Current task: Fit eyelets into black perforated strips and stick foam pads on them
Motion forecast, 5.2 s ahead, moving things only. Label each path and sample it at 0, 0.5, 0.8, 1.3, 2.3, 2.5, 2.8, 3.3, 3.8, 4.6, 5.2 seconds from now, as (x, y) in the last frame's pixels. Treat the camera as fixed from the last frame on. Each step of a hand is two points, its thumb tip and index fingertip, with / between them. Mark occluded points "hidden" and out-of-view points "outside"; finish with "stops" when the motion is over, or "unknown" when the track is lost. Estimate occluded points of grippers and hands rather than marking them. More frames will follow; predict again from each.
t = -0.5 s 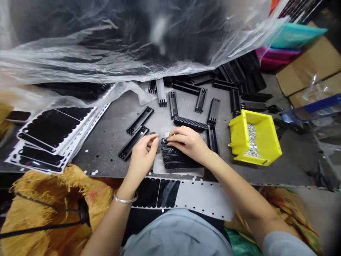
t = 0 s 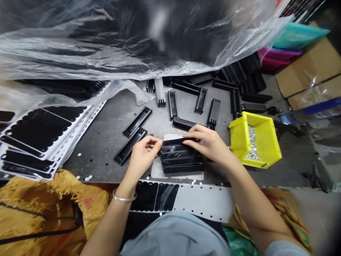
black perforated strip: (130, 145) (130, 145) (130, 145) (130, 145) (179, 162) (179, 161) (182, 160) (182, 161) (184, 159) (185, 164) (182, 163)
black perforated strip: (137, 122) (137, 122) (137, 122) (137, 122) (189, 146) (181, 149) (182, 154) (181, 154) (184, 153) (185, 157) (181, 156)
black perforated strip: (188, 124) (188, 124) (188, 124) (188, 124) (188, 124) (188, 124) (189, 124) (181, 173) (184, 166) (186, 170) (185, 170)
black perforated strip: (215, 141) (215, 141) (215, 141) (215, 141) (215, 141) (215, 141) (215, 141) (215, 141) (214, 141) (186, 149) (180, 150)
black perforated strip: (214, 112) (214, 112) (214, 112) (214, 112) (214, 112) (214, 112) (214, 112) (214, 112) (214, 112) (214, 112) (189, 136)
left hand: (164, 142)/(162, 145) (171, 149)/(166, 138) (187, 174)/(181, 139) (86, 221)/(82, 218) (171, 165)/(173, 151) (173, 164)/(170, 141) (171, 163)/(178, 151) (175, 181)/(175, 162) (178, 168)/(181, 144) (178, 171)/(181, 144) (170, 145)/(168, 128)
right hand: (182, 143)/(179, 141) (197, 141)/(191, 132) (196, 162)/(192, 142) (191, 172)/(183, 165) (197, 152)/(192, 142) (193, 154)/(183, 151) (193, 133)/(188, 130) (193, 179)/(187, 173) (214, 149)/(212, 137) (203, 143)/(201, 144) (203, 139)/(191, 132)

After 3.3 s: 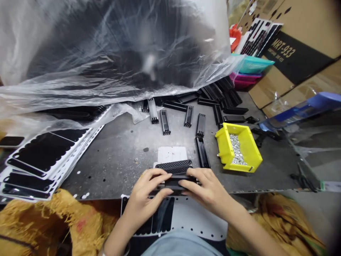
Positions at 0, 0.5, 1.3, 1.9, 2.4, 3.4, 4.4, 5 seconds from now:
black perforated strip: (202, 152) (206, 151) (179, 160) (173, 160) (175, 160) (178, 159) stops
black perforated strip: (201, 125) (201, 125) (201, 125) (181, 148) (175, 154) stops
left hand: (170, 190)/(168, 171) (174, 179)/(174, 155) (174, 183)/(174, 155) (165, 157)/(162, 142) (174, 162)/(170, 150) (176, 184)/(172, 156) (164, 160)/(167, 160) (158, 167)/(163, 160)
right hand: (187, 188)/(181, 182) (204, 158)/(202, 147) (193, 153)/(193, 154) (194, 150)/(183, 144) (230, 156)/(226, 151) (185, 172)/(175, 167) (193, 157)/(186, 155) (186, 160)/(181, 160)

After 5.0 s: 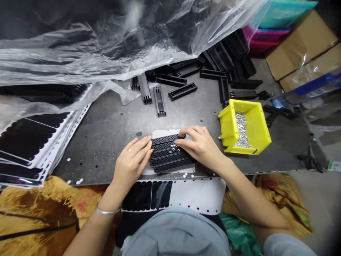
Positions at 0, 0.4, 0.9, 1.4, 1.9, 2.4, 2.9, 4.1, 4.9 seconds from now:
left hand: (151, 152)/(156, 145) (154, 152)/(158, 144) (161, 153)/(166, 150) (150, 153)/(153, 151) (150, 157)/(157, 152) (169, 156)/(176, 152) (163, 157)/(169, 155) (156, 160)/(161, 158) (156, 173)/(156, 166)
right hand: (181, 144)/(176, 144) (182, 145)/(181, 143) (190, 150)/(185, 143) (188, 152)/(185, 143) (191, 151)/(185, 143) (185, 146)/(181, 143) (193, 161)/(186, 149) (183, 153)/(180, 150) (187, 167)/(187, 157)

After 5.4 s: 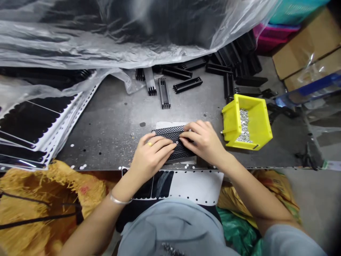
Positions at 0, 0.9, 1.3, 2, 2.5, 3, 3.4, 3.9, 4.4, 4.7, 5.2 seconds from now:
white sheet of black foam pads: (172, 184) (172, 184) (172, 184) (172, 184) (171, 185) (170, 188) (179, 197) (180, 206) (179, 197) (179, 192) (177, 190)
left hand: (171, 151)/(175, 147) (169, 148)/(170, 149) (157, 163)/(164, 163) (159, 176)/(158, 172) (156, 182)/(158, 172) (145, 198)/(140, 191) (157, 192)/(156, 178) (168, 179)/(166, 188) (166, 172)/(165, 180) (164, 170)/(164, 177) (160, 169)/(161, 176)
right hand: (184, 138)/(183, 138) (196, 158)/(194, 154) (196, 158)/(193, 153) (189, 181)/(188, 183) (185, 182)/(177, 176) (179, 187)/(171, 175) (183, 195)/(169, 193) (177, 197)/(172, 193) (198, 214)/(198, 219) (174, 233)/(171, 232) (243, 178)/(243, 182)

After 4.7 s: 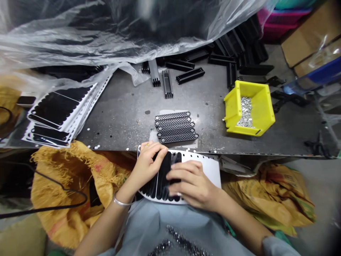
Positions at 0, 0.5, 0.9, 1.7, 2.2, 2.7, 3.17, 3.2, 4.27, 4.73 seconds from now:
white sheet of black foam pads: (180, 174) (178, 172) (177, 174) (181, 180) (175, 174) (185, 184) (184, 184) (184, 184) (172, 176) (172, 177)
left hand: (165, 148)/(166, 156) (162, 148)/(163, 155) (163, 150)/(163, 156) (171, 154)/(167, 164) (163, 151)/(158, 162) (182, 160)/(177, 170) (174, 158)/(172, 167) (173, 158)/(171, 166) (153, 151)/(154, 158) (160, 155)/(158, 161)
right hand: (172, 198)/(170, 197) (247, 167)/(247, 171) (247, 153)/(248, 152) (182, 168)/(173, 163) (184, 168)/(180, 166) (200, 176)/(197, 179) (194, 180)/(187, 180) (193, 181)/(187, 182) unknown

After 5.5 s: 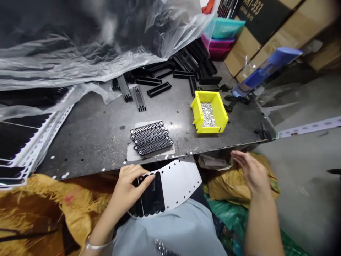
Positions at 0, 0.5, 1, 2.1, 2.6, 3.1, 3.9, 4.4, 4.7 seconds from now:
white sheet of black foam pads: (162, 189) (165, 188) (159, 177) (158, 175) (158, 175) (157, 177) (160, 167) stops
black foam pad: hidden hidden (166, 159) (157, 151) stops
black foam pad: hidden hidden hidden hidden hidden (157, 174) (138, 149) (145, 145) (150, 143)
left hand: (153, 175)/(149, 180) (154, 173)/(157, 177) (147, 171)/(149, 166) (138, 153)/(138, 161) (141, 160)/(137, 160) (140, 162)/(144, 169) (133, 149)/(136, 149) (135, 148)/(137, 151) (134, 148)/(135, 152)
right hand: (245, 155)/(231, 153) (174, 181)/(168, 172) (176, 161)/(174, 158) (164, 147)/(160, 145) (174, 145)/(169, 142) (163, 185)/(158, 178) (141, 149)/(138, 151) (152, 146)/(149, 144) (164, 137)/(162, 138)

